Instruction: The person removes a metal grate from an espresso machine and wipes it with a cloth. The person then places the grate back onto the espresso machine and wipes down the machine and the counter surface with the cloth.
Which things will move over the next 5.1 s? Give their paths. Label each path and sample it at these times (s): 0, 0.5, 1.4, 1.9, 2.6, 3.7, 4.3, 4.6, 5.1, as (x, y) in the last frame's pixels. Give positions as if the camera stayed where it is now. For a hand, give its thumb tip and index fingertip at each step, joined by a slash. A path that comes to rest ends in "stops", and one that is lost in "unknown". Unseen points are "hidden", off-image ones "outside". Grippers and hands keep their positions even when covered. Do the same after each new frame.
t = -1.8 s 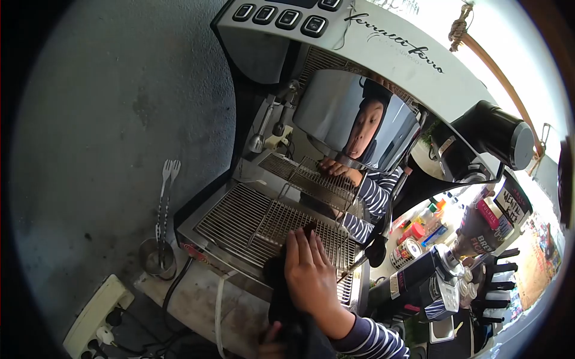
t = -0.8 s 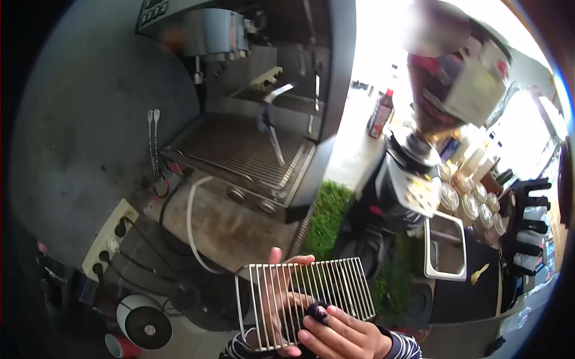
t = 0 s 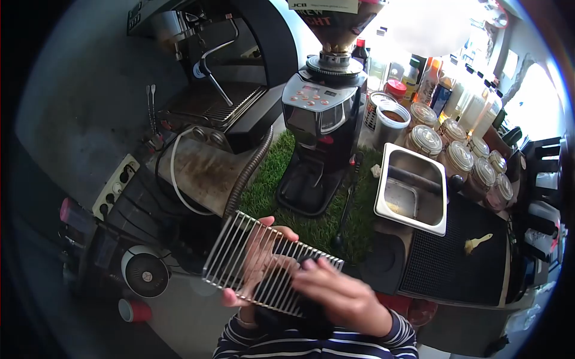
metal wire grate: (271, 267) (279, 272) (313, 272) (412, 274) (468, 284) (505, 288) (503, 290) (486, 298) (487, 304)
dark cloth: (307, 307) (293, 313) (371, 315) (454, 308) (477, 325) (493, 292) (506, 289) (494, 302) (494, 297)
left hand: (222, 300)/(260, 214) (232, 308)/(280, 229) (274, 328)/(273, 220) (367, 318)/(384, 211) (450, 261)/(475, 251) (506, 306)/(504, 261) (510, 307)/(498, 270) (495, 312)/(483, 282) (499, 295)/(482, 278)
right hand: (321, 293)/(299, 279) (313, 325)/(294, 312) (407, 341)/(391, 322) (436, 308)/(438, 289) (468, 311)/(473, 303) (486, 296)/(490, 291) (499, 290)/(511, 277) (492, 301)/(499, 294) (493, 298)/(497, 290)

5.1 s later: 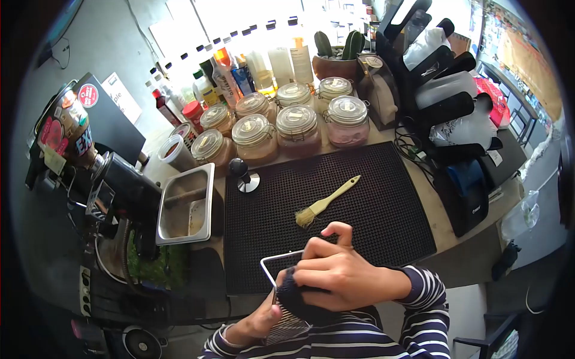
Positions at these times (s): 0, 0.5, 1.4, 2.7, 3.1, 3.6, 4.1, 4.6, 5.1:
metal wire grate: (286, 310) (287, 307) (282, 290) (262, 264) (253, 270) (246, 281) (242, 266) (236, 268) (234, 266)
dark cloth: (296, 298) (292, 288) (329, 295) (302, 284) (259, 322) (283, 273) (300, 315) (270, 307) (261, 306)
left hand: (267, 304)/(294, 264) (269, 294)/(294, 257) (239, 270)/(276, 245) (209, 275)/(239, 234) (202, 291)/(215, 247) (209, 317)/(212, 265) (188, 290)/(194, 240) (197, 290)/(210, 233) (192, 285)/(205, 236)
right hand: (299, 298)/(300, 287) (292, 288)/(290, 278) (315, 294)/(325, 280) (273, 319)/(252, 303) (273, 318)/(253, 307) (278, 290)/(269, 274) (271, 296)/(259, 282) (275, 324)/(259, 312) (268, 314)/(252, 303)

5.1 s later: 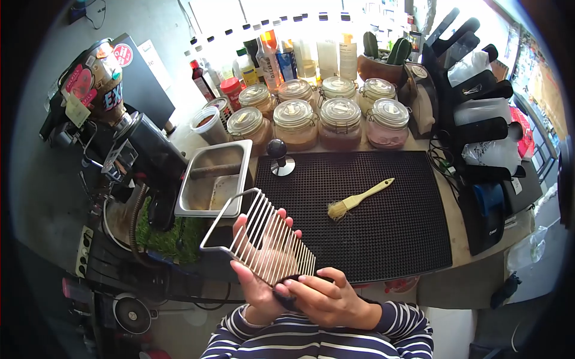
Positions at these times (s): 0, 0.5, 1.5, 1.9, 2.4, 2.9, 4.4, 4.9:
metal wire grate: (271, 248) (261, 240) (272, 241) (303, 290) (295, 298) (294, 304) (308, 298) (309, 295)
dark cloth: (287, 294) (361, 277) (327, 299) (383, 260) (335, 299) (330, 295) (364, 284) (345, 308)
left hand: (223, 263)/(242, 211) (192, 235)/(221, 190) (200, 248)/(229, 195) (253, 256)/(292, 238) (244, 265)/(278, 250) (243, 263)/(272, 245) (264, 261)/(299, 250) (272, 261)/(300, 251)
right hand: (292, 304)/(280, 290) (377, 279)/(363, 267) (322, 284)/(316, 258) (416, 262)/(382, 229) (326, 325)/(317, 314) (322, 317)/(320, 291) (376, 285)/(367, 281) (349, 308)/(344, 293)

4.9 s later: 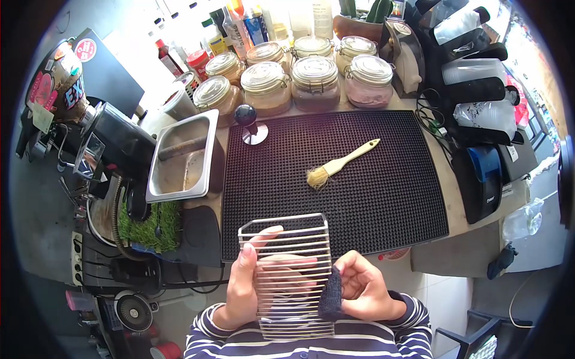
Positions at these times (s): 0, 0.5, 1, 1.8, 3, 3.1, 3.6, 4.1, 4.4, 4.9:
metal wire grate: (289, 280) (292, 277) (291, 278) (269, 275) (277, 221) (273, 218) (287, 225) (299, 219) stops
dark cloth: (332, 294) (334, 295) (341, 287) (312, 255) (294, 243) (303, 219) (388, 240) (410, 292) (417, 312) (333, 261)
left hand: (241, 244)/(275, 229) (246, 257)/(280, 237) (240, 248)/(286, 239) (230, 271)/(270, 243) (240, 257)/(267, 199) (246, 250)/(267, 195) (323, 250)/(329, 233) (354, 321)/(379, 264) (362, 297)/(380, 272) (326, 309)/(319, 283)
right hand: (336, 293)/(329, 277) (332, 294)/(324, 290) (339, 288)/(325, 283) (310, 276)/(301, 271) (282, 266)/(272, 258) (298, 232)/(294, 218) (395, 250)/(405, 229) (379, 338)/(393, 291) (338, 326)/(340, 288) (313, 312)/(315, 285)

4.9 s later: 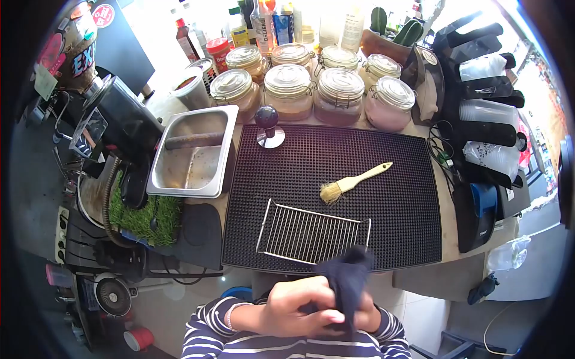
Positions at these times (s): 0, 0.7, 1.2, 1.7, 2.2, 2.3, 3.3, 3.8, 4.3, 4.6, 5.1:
dark cloth: (347, 280) (320, 253) (313, 252) (322, 265) (319, 256) (316, 258) (304, 245) (304, 246) (298, 271) (301, 278) (301, 296)
left hand: (340, 325)/(337, 302) (285, 239)/(261, 197) (270, 231)/(272, 204) (271, 230)/(278, 207) (280, 235)/(278, 210) (281, 235)/(278, 209) (273, 268)/(270, 207) (272, 265)/(270, 208) (276, 270)/(271, 210) stops
right hand: (319, 325)/(327, 301) (295, 275)/(308, 253) (290, 250)/(295, 246) (324, 229)/(331, 230) (325, 209)/(331, 212) (321, 217)/(328, 220) (282, 263)/(275, 246) (283, 259)/(278, 248) (307, 243)/(307, 236) (308, 267)/(310, 265) (334, 284)/(335, 268)

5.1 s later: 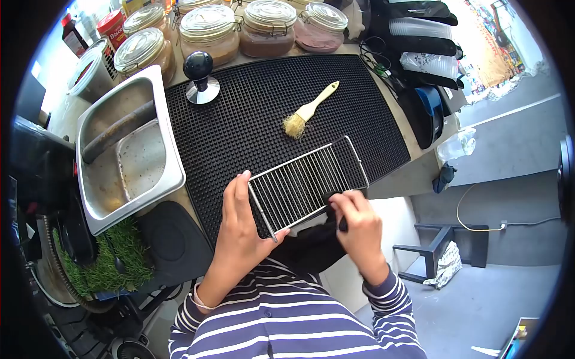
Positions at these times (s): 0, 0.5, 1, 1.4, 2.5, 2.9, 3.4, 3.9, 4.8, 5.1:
metal wire grate: (306, 186) (304, 185) (303, 183) (305, 185) (306, 183) (303, 185) (303, 184) (323, 178) (323, 173) (327, 175)
dark cloth: (316, 244) (324, 226) (327, 220) (373, 186) (434, 206) (341, 173) (343, 175) (434, 179) (281, 200) (286, 199)
left hand: (281, 231)/(247, 171) (279, 229)/(244, 171) (281, 231)/(246, 171) (282, 232)/(247, 173) (286, 231)/(243, 173) (286, 230)/(245, 172) (286, 229)/(246, 172) (306, 226)/(253, 164) (285, 225)/(266, 181) (286, 225)/(261, 172)
right hand: (339, 216)/(335, 201) (331, 218)/(325, 206) (339, 215)/(327, 202) (411, 160)/(442, 139) (449, 167)/(463, 171) (344, 155)/(350, 146) (357, 162)/(361, 138) (446, 210)/(440, 155) (291, 209)/(274, 186) (290, 205)/(276, 181)

